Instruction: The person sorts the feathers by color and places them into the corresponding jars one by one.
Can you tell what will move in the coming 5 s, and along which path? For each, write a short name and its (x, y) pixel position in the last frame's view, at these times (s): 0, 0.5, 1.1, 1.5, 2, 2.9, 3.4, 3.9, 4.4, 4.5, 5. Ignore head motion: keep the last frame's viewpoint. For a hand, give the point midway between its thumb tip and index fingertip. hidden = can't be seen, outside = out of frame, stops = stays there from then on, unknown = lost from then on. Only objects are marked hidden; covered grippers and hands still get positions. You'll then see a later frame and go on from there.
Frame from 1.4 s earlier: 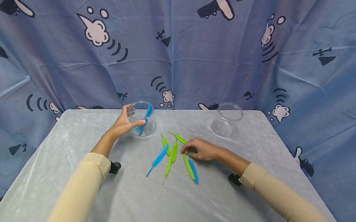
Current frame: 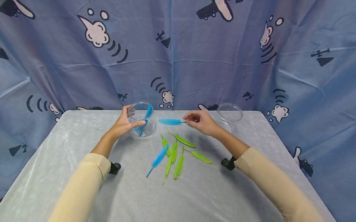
blue feather: (171, 122) (162, 107) (151, 103) (148, 110) (144, 114) (145, 118) stops
right hand: (191, 121) (182, 108) (170, 103) (165, 102) (158, 103) (165, 115) (171, 131) (172, 141) (171, 145) stops

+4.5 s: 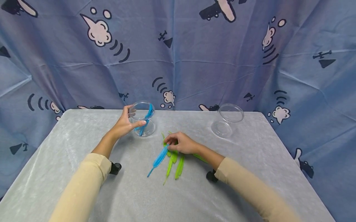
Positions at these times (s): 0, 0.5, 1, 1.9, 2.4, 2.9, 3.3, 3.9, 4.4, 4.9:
blue feather: (160, 158) (160, 158) (161, 154) (166, 127) (168, 115) (165, 106) (162, 99) (153, 104) (148, 112) (144, 119)
right hand: (172, 146) (172, 145) (173, 139) (181, 115) (184, 104) (182, 95) (181, 88) (170, 92) (162, 101) (155, 108)

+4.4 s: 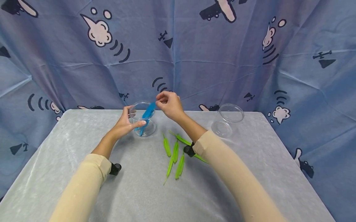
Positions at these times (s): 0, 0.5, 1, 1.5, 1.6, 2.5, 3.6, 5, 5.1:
blue feather: (148, 112) (144, 119) stops
left hand: (145, 113) (145, 113) (145, 113) (145, 113) (145, 113) (145, 107) (175, 107) (172, 139) (172, 139)
right hand: (162, 101) (156, 109) (161, 108) (195, 101) (203, 99) (241, 105) (238, 114) stops

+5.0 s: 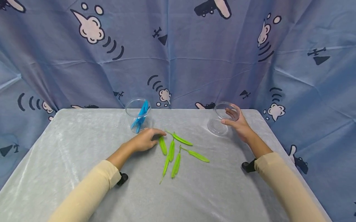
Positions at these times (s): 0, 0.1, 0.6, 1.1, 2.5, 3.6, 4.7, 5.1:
green feather: (162, 145) (163, 145) (163, 145) (163, 145) (167, 138) (196, 115) (215, 107) (221, 111)
left hand: (168, 138) (168, 138) (168, 138) (169, 138) (170, 134) (197, 111) (217, 102) (222, 104)

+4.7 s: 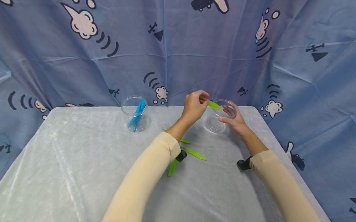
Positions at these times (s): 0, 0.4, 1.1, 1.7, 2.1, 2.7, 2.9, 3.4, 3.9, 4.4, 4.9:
green feather: (213, 105) (219, 108) (219, 119) (218, 122) stops
green feather: (181, 140) (181, 140) (181, 140) (181, 140) (181, 140) (181, 140) (181, 140) (178, 139) (178, 138) (181, 135) (192, 124)
left hand: (214, 99) (220, 102) (228, 108) (215, 111) (191, 116) (176, 123) (175, 126) (174, 129) (174, 128) (177, 123) (186, 115)

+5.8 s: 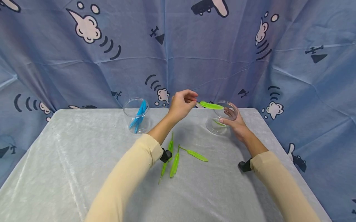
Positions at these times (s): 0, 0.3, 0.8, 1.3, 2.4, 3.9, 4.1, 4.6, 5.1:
green feather: (210, 105) (214, 106) (218, 108) (220, 110) (220, 123) stops
green feather: (171, 147) (171, 147) (171, 147) (171, 147) (171, 147) (171, 147) (171, 149) (181, 144) (190, 133)
left hand: (203, 100) (208, 99) (214, 100) (219, 103) (198, 114) (179, 136) (179, 136) (179, 137) (186, 128)

